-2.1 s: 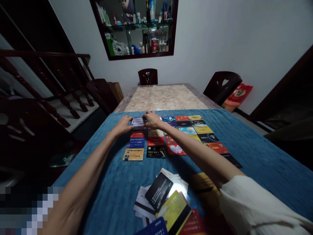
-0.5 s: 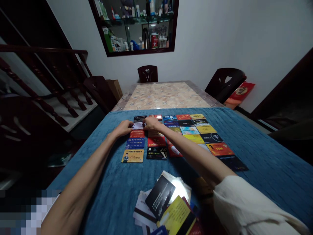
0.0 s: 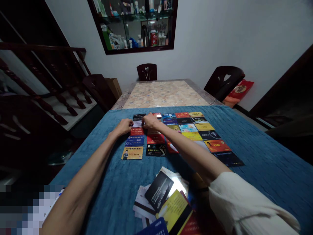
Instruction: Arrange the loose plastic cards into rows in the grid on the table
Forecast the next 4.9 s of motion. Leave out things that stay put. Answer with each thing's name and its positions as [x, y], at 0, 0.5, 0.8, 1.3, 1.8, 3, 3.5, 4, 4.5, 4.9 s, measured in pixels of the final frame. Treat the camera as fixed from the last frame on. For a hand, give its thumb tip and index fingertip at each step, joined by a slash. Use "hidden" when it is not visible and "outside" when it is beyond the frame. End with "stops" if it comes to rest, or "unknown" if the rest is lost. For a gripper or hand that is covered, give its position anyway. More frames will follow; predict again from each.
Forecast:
black card with white text: [159, 191] [159, 191] [159, 191] [159, 191] [159, 191] [162, 181] [162, 175] [161, 170] [162, 169] [163, 168]
left hand: [131, 128]/[134, 126] [131, 127]/[133, 124] [134, 129]/[136, 129] [149, 151]/[149, 153] [156, 180]/[157, 184] [156, 189]/[159, 184] [152, 179]/[156, 177] [151, 176]/[157, 172] stops
right hand: [145, 126]/[143, 124] [146, 126]/[144, 122] [153, 130]/[150, 128] [167, 157]/[161, 154] [171, 185]/[157, 178] [171, 185]/[165, 177] [170, 169]/[165, 168] [172, 167]/[166, 166] [171, 168]/[171, 170] [171, 167]/[168, 165]

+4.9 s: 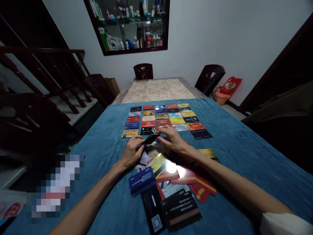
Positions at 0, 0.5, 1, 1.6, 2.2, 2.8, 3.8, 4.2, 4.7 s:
black card with white text: [151, 138] [152, 137] [152, 143] [150, 139] [150, 139] [151, 137] [148, 128] [142, 120] [139, 115]
left hand: [144, 144]/[148, 143] [145, 143]/[148, 142] [149, 144]/[152, 144] [141, 143]/[144, 135] [142, 144]/[145, 135] [143, 144]/[146, 132] [140, 133]/[145, 123] [134, 126]/[140, 116] [132, 119]/[136, 112]
right hand: [157, 137]/[155, 137] [157, 134]/[153, 134] [154, 140]/[152, 142] [160, 137]/[154, 134] [158, 141]/[152, 134] [159, 140]/[152, 129] [155, 134]/[150, 123] [149, 126]/[145, 116] [145, 120]/[142, 112]

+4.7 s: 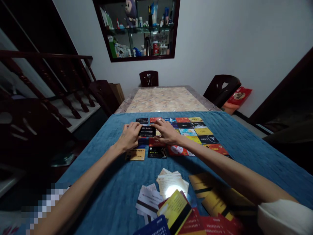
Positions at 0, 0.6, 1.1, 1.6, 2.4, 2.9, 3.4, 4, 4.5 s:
black card with white text: [147, 132] [142, 120] [142, 119] [142, 120] stops
left hand: [138, 136]/[144, 127] [137, 124]/[140, 117] [137, 122]/[139, 118] [138, 124]/[139, 120] [137, 124]/[141, 121] [141, 121]/[143, 119] [151, 135]/[153, 136] [159, 163]/[161, 164] [164, 193]/[166, 190]
right hand: [154, 137]/[150, 127] [149, 125]/[145, 116] [147, 122]/[145, 117] [148, 123]/[145, 119] [148, 123]/[146, 120] [151, 124]/[148, 120] [162, 140]/[161, 139] [174, 174]/[169, 169] [181, 227]/[167, 206]

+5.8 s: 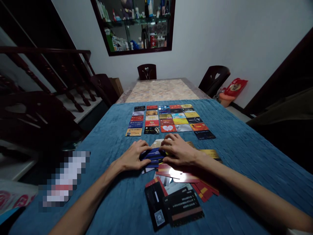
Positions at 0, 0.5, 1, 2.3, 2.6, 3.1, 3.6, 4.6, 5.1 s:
blue card with white text: [154, 154] [154, 153] [156, 146] [155, 143] [155, 143] [156, 141] [157, 141] [142, 128] [136, 123]
left hand: [150, 161]/[153, 152] [150, 157]/[152, 155] [148, 149]/[152, 150] [148, 144]/[152, 142] [149, 144]/[152, 141] [149, 143]/[153, 138] [148, 145]/[152, 136] [135, 132]/[139, 123] [129, 126]/[133, 121]
right hand: [162, 161]/[159, 151] [163, 156]/[160, 152] [165, 147]/[163, 148] [165, 142]/[160, 138] [166, 142]/[160, 138] [166, 141]/[161, 137] [166, 142]/[161, 136] [149, 132]/[147, 123] [141, 125]/[141, 120]

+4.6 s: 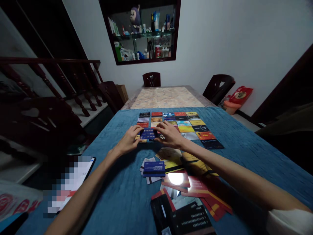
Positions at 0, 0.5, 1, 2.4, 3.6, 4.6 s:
blue card with white text: [148, 134] [140, 128] [140, 129] stops
left hand: [141, 138]/[145, 130] [135, 132]/[138, 127] [134, 134]/[138, 131] stops
right hand: [155, 139]/[153, 130] [147, 132]/[146, 126] [145, 134]/[146, 129] stops

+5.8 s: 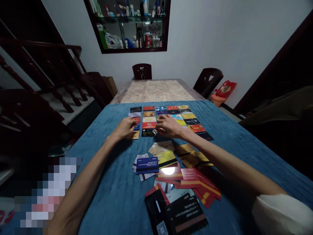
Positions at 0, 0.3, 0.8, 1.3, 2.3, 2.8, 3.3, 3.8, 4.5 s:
yellow card with black stripe: [167, 160] [167, 160] [167, 160] [167, 157] [167, 155] [166, 151] [166, 148] stops
left hand: [135, 126]/[137, 129] [149, 133]/[150, 136] [166, 162]/[164, 159] [166, 168]/[162, 162] [164, 163]/[161, 163] [157, 156]/[160, 160] [157, 152]/[162, 152] [156, 152]/[162, 151] [156, 147]/[160, 149]
right hand: [158, 130]/[158, 131] [165, 150]/[162, 145] [172, 167]/[170, 160] [177, 164]/[175, 160] [178, 157]/[180, 159] [178, 149]/[175, 151] [176, 145]/[172, 144] [175, 145]/[170, 144] [170, 149]/[168, 141]

